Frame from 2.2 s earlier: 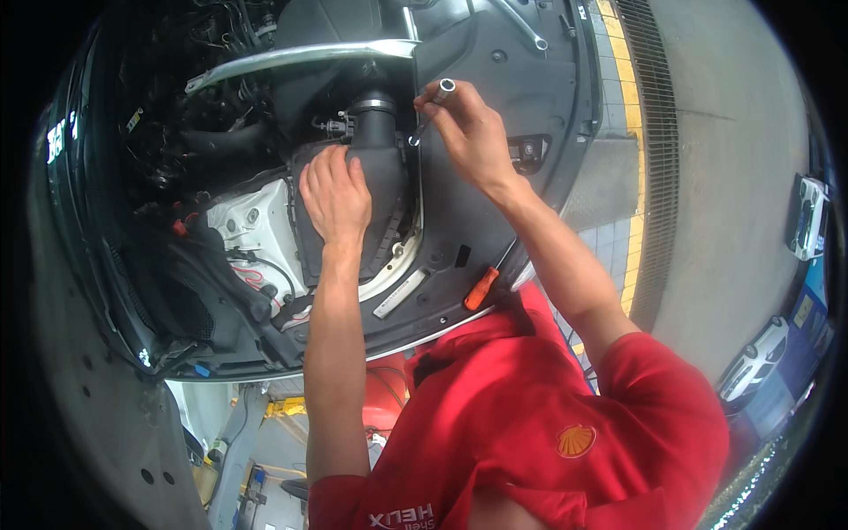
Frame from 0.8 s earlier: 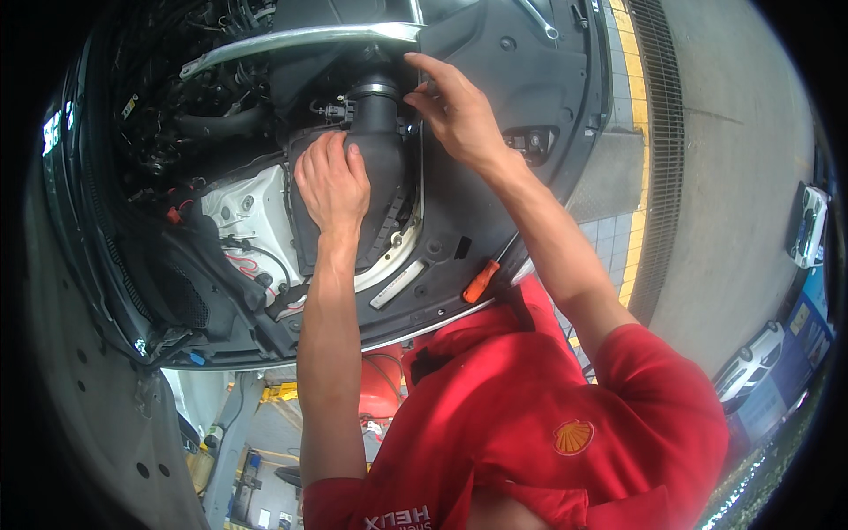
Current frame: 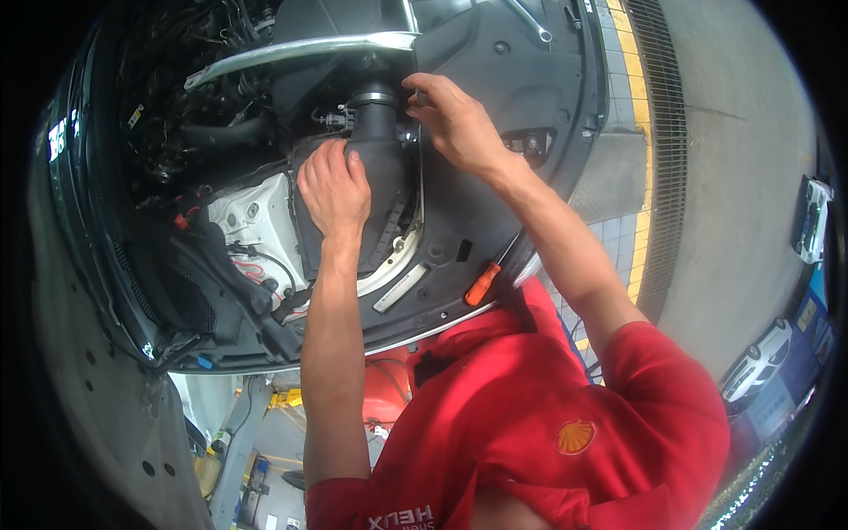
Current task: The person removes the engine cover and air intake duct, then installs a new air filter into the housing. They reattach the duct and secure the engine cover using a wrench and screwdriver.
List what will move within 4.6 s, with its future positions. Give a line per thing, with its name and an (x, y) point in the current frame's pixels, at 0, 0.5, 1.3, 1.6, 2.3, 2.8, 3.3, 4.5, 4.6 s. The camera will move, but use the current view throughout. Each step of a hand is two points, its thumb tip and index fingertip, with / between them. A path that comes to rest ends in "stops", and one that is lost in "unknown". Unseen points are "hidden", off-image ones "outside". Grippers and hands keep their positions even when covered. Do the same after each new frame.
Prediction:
right hand: (412, 110)/(403, 76) (417, 102)/(405, 73) (412, 113)/(399, 84) (406, 121)/(394, 88) (410, 107)/(401, 83) (407, 104)/(414, 97) (406, 111)/(406, 104) (405, 116)/(405, 109) (404, 118)/(399, 108)

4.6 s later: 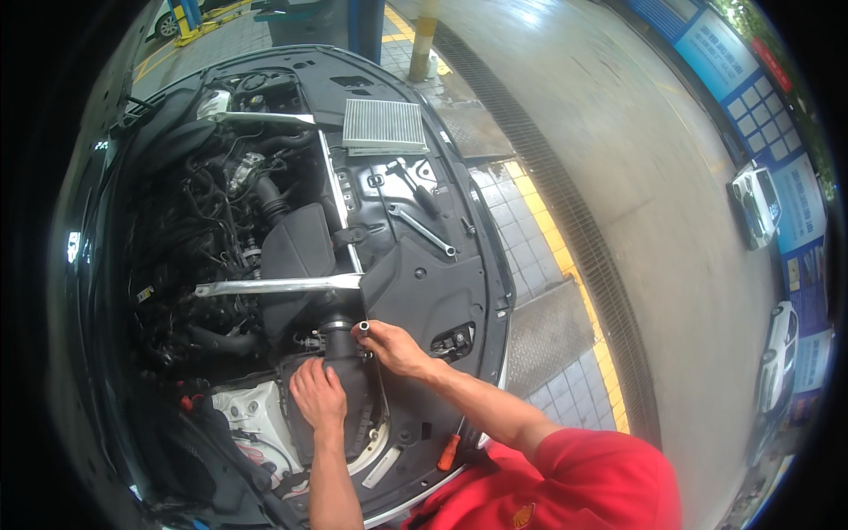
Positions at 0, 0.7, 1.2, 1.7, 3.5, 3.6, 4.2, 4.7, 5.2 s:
silver socket wrench: (364, 337) (360, 312) (279, 348) (271, 348) (261, 351) stops
right hand: (362, 338)/(357, 331) (359, 307)/(354, 301) (280, 343)/(276, 335) (272, 346)/(264, 331) (259, 340)/(239, 324) (258, 338)/(239, 321) (257, 335)/(252, 316) (254, 342)/(258, 336) (253, 343)/(256, 340)

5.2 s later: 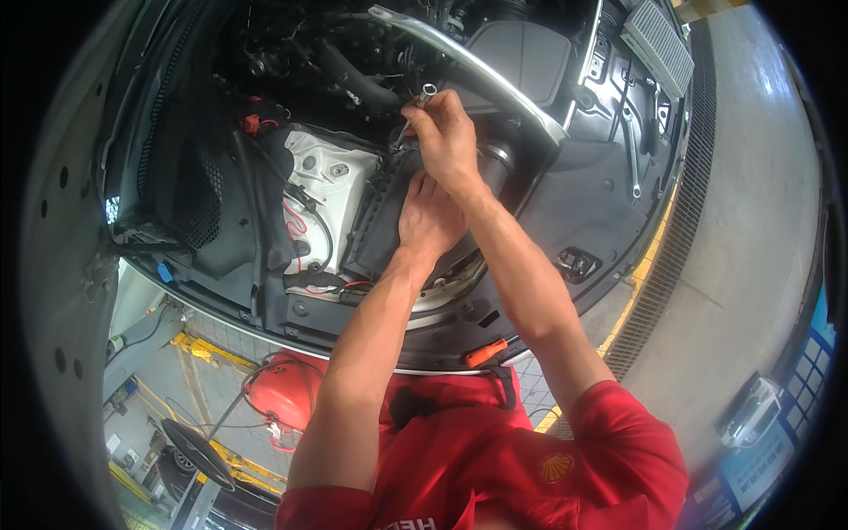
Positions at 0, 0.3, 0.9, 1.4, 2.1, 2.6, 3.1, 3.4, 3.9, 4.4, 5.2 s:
silver socket wrench: (413, 117) (406, 117) (411, 119) (414, 116) (411, 114) (412, 119) (409, 110) (404, 108) (405, 100) hidden hidden
left hand: (467, 197)/(459, 174) (470, 197)/(461, 173) (465, 198)/(460, 173) (468, 197)/(460, 177) (470, 199)/(460, 175) (454, 198)/(449, 176) (410, 121)/(404, 106) (415, 122)/(406, 111) (410, 116)/(406, 100) (398, 113)/(397, 101) (404, 113)/(400, 103)

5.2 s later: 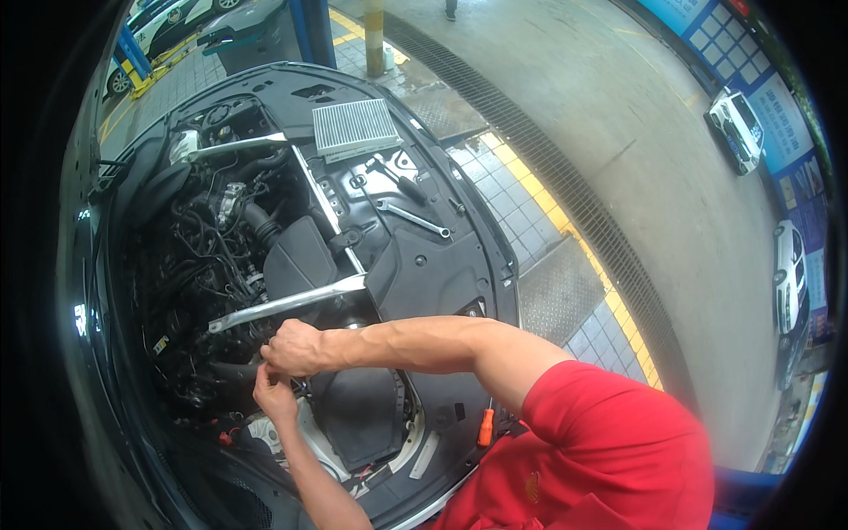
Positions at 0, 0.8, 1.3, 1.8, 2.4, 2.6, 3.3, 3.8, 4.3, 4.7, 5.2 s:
silver socket wrench: hidden (279, 346) (319, 308) (322, 312) (327, 316) (328, 314) (326, 315) (320, 319) (314, 322) stops
left hand: (285, 364)/(277, 361) (286, 351)/(275, 347) (312, 378)/(306, 376) (314, 376)/(312, 375) stops
right hand: (272, 372)/(279, 355) (285, 354)/(278, 343) (315, 289)/(312, 286) (318, 282)/(315, 281) (322, 288)/(320, 287) (323, 285)/(321, 285) (318, 295)/(316, 282) (314, 312)/(302, 291) (304, 314)/(294, 296) (306, 312)/(298, 298) (306, 319)/(290, 302)

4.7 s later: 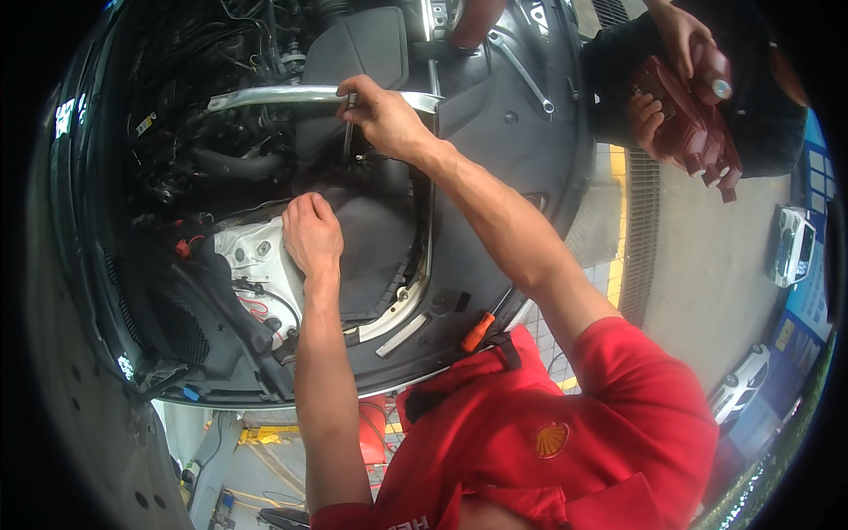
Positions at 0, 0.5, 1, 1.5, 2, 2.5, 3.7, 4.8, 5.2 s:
silver socket wrench: (348, 130) (345, 130) (353, 126) (346, 125) (327, 122) (331, 120) (329, 125) (349, 126) (347, 127)
right hand: (345, 113)/(343, 92) (341, 121)/(330, 93) (344, 114)/(354, 90) (339, 120)/(341, 116) (328, 126)/(326, 121) (332, 128)/(331, 115) (327, 130)/(331, 119) (338, 119)/(352, 118) (337, 122)/(331, 116)

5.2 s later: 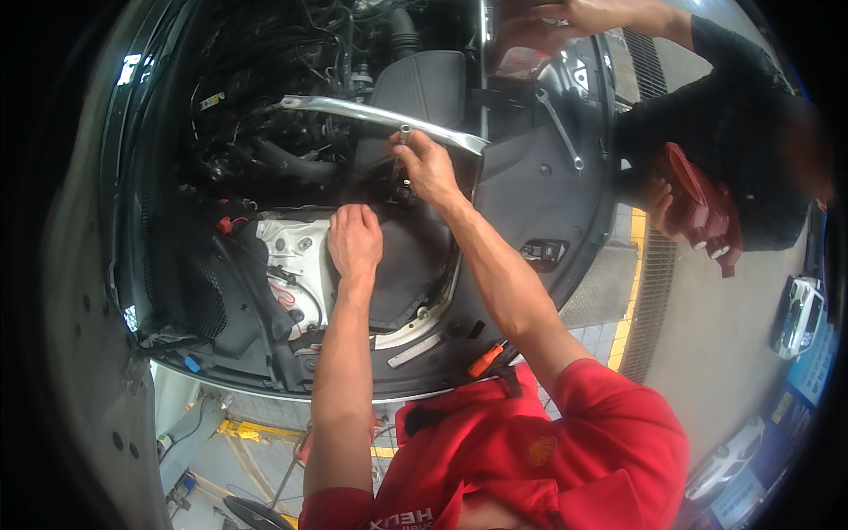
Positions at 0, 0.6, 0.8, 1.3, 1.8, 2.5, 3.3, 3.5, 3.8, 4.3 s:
silver socket wrench: (403, 152) (397, 154) (391, 146) hidden hidden hidden (393, 172) hidden hidden hidden
left hand: (366, 207)/(362, 210) (367, 208)/(362, 210) (367, 190)/(356, 184) (375, 116)/(390, 142) (388, 112)/(397, 139) (381, 110)/(393, 136) (390, 101)/(382, 135) (377, 109)/(383, 122) (379, 100)/(382, 132) (378, 96)/(387, 125)
right hand: (395, 146)/(390, 139) (393, 149)/(389, 141) (391, 155)/(389, 143) (457, 180)/(460, 161) (523, 183)/(538, 169) stops

